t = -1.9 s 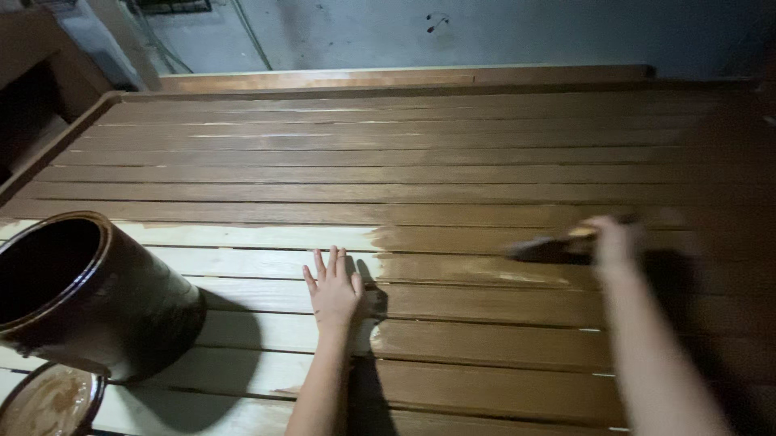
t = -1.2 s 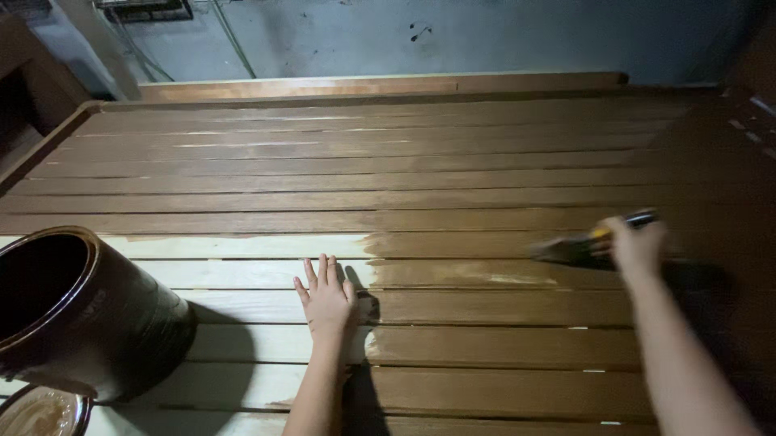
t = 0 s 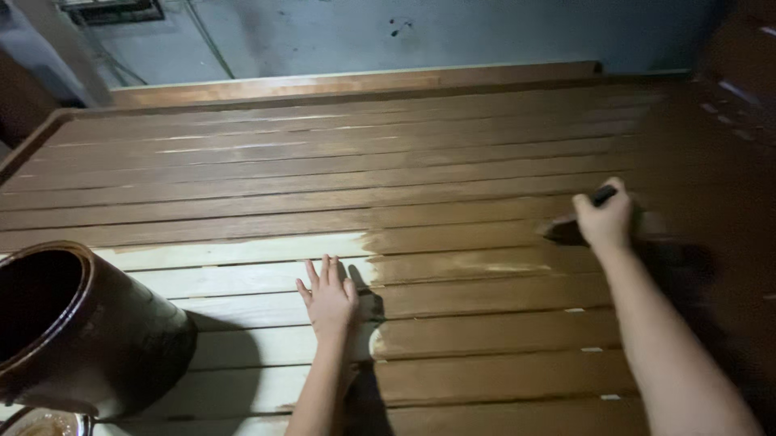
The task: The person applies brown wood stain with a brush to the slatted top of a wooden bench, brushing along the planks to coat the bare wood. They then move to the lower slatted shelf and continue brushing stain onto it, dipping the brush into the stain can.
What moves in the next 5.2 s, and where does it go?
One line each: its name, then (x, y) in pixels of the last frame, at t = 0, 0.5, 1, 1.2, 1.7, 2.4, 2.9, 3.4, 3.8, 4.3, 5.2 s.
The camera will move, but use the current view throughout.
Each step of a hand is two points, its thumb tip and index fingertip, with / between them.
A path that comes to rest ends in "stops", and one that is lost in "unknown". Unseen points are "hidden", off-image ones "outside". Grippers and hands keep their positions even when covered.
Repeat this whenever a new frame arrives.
paintbrush with yellow and black handle: (580, 218) (411, 266) (611, 243) (501, 236) (541, 252) (444, 245) (461, 248) (578, 242) (391, 260) (605, 237) (650, 257)
left hand: (347, 280)/(332, 256) (340, 292)/(324, 269) (344, 294)/(330, 272) (346, 295)/(332, 273) (345, 298)/(334, 275) (344, 298)/(332, 276) (345, 298)/(333, 276) (345, 298)/(333, 276) (345, 299)/(332, 276) (344, 298)/(332, 277) (333, 296)/(321, 273)
right hand: (575, 200)/(589, 200) (407, 259)/(417, 266) (606, 219)/(617, 222) (488, 236)/(498, 240) (554, 232)/(565, 228) (451, 224)/(454, 231) (462, 239)/(465, 239) (581, 223)/(588, 231) (389, 250)/(395, 254) (603, 217)/(606, 217) (660, 241)/(673, 249)

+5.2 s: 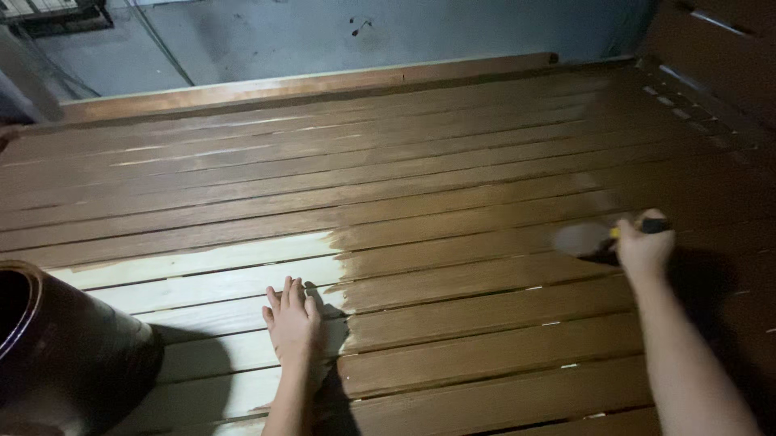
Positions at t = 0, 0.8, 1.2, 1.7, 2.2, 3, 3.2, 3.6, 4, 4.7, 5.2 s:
paintbrush with yellow and black handle: (609, 234) (579, 235) (553, 234) (471, 242) (530, 250) (411, 233) (489, 215) (447, 221) (521, 234) (584, 277) (575, 287)
left hand: (310, 298)/(296, 276) (300, 293)/(285, 272) (333, 273)/(321, 250) (341, 286)/(328, 265) (329, 299)/(318, 279) (323, 277)/(314, 259) (322, 277)/(315, 259) (306, 294)/(299, 276) (319, 295)/(311, 275) (339, 328)/(331, 304) (343, 339)/(333, 313)
right hand: (617, 218)/(628, 225) (588, 226)/(594, 222) (557, 226)/(559, 228) (485, 234)/(484, 233) (556, 256)/(549, 236) (418, 245)/(425, 233) (498, 228)/(501, 234) (457, 237)/(460, 238) (532, 253)/(524, 243) (583, 298)/(585, 293) (593, 308)/(590, 301)

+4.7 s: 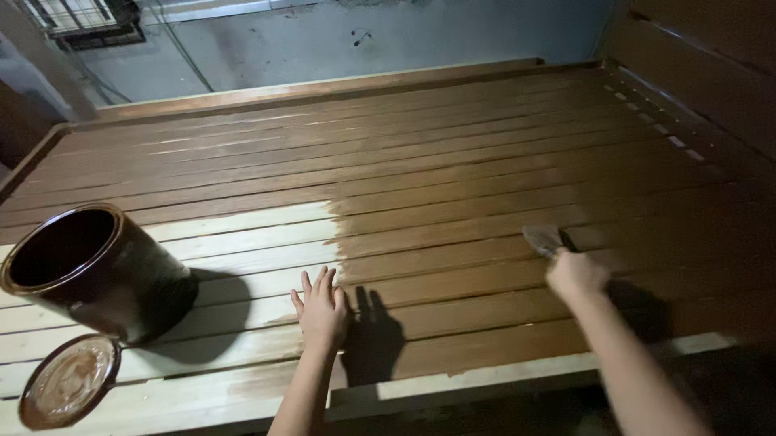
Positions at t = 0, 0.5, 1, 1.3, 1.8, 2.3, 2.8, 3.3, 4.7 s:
paintbrush with yellow and black handle: (549, 248) (541, 256) (485, 288) (512, 297) (545, 300) (605, 281) (344, 324) (462, 295) (503, 261)
left hand: (337, 290)/(331, 271) (341, 298)/(333, 277) (345, 294)/(337, 274) (354, 300)/(347, 279) (351, 309)/(341, 289) (340, 313)/(328, 292) (293, 324)/(283, 300) (287, 324)/(279, 300) (284, 323)/(272, 301)
right hand: (547, 265)/(551, 262) (555, 273)/(555, 269) (508, 314)/(506, 311) (521, 322)/(523, 323) (542, 303)/(550, 318) (603, 298)/(614, 304) (357, 342)/(360, 336) (453, 312)/(466, 315) (491, 279)/(496, 272)

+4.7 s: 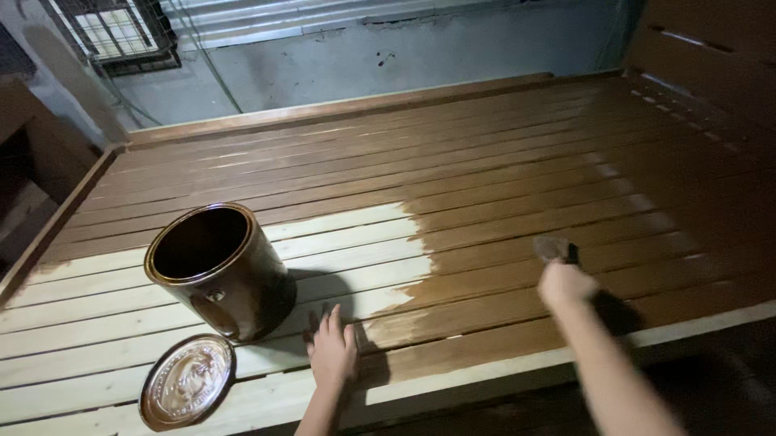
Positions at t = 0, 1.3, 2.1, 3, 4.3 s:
paintbrush with yellow and black handle: (557, 256) (497, 245) (413, 254) (422, 270) (238, 212)
left hand: (350, 327)/(334, 306) (353, 302)/(340, 281) (356, 285)/(343, 264) (357, 288)/(345, 264) (250, 293)/(187, 277)
right hand: (547, 274)/(549, 268) (492, 258)/(498, 268) (428, 271)/(432, 269) (436, 294)/(436, 281) (255, 200)/(247, 193)

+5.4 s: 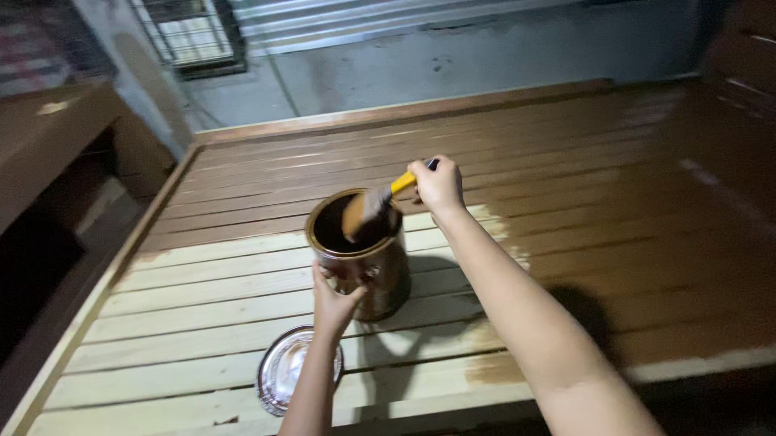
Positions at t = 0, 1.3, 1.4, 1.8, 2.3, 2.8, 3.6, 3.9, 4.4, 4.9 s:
paintbrush with yellow and black handle: (386, 195) (500, 213) (581, 233) (748, 352) outside outside outside outside outside (771, 339)
open metal can of brown stain: (360, 256) (371, 244) (364, 244) stops
left hand: (365, 288)/(312, 258) (401, 295)/(356, 271) (417, 300)/(376, 269) (541, 323)/(513, 276) (573, 344)/(542, 303) (558, 338)/(529, 299) (595, 334)/(565, 297) (625, 336)/(595, 296) (624, 333)/(597, 296) (547, 340)/(522, 309)
right hand: (410, 166)/(414, 173) (568, 216)/(548, 219) (665, 246)/(629, 244) outside outside outside outside outside outside (771, 351)/outside

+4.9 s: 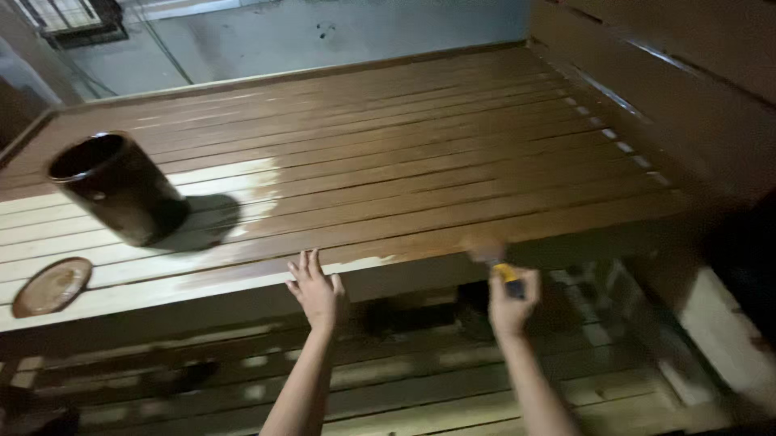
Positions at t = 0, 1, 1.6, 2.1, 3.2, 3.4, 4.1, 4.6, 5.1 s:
paintbrush with yellow and black handle: (497, 263) (340, 292) (333, 292) (384, 286) (346, 292) (397, 279) (524, 276) (590, 281) (503, 284)
left hand: (334, 274)/(312, 248) (271, 286)/(251, 258) (251, 303)/(228, 277) (225, 303)/(206, 276) (268, 284)/(254, 254) (288, 276)/(275, 245) (365, 282)/(352, 251) (375, 269)/(364, 240) (409, 260)/(394, 230)
right hand: (497, 273)/(510, 276) (343, 306)/(352, 305) (331, 303)/(338, 306) (383, 293)/(393, 300) (381, 297)/(374, 294) (413, 305)/(414, 289) (510, 286)/(518, 287) (596, 300)/(597, 293) (510, 303)/(511, 299)

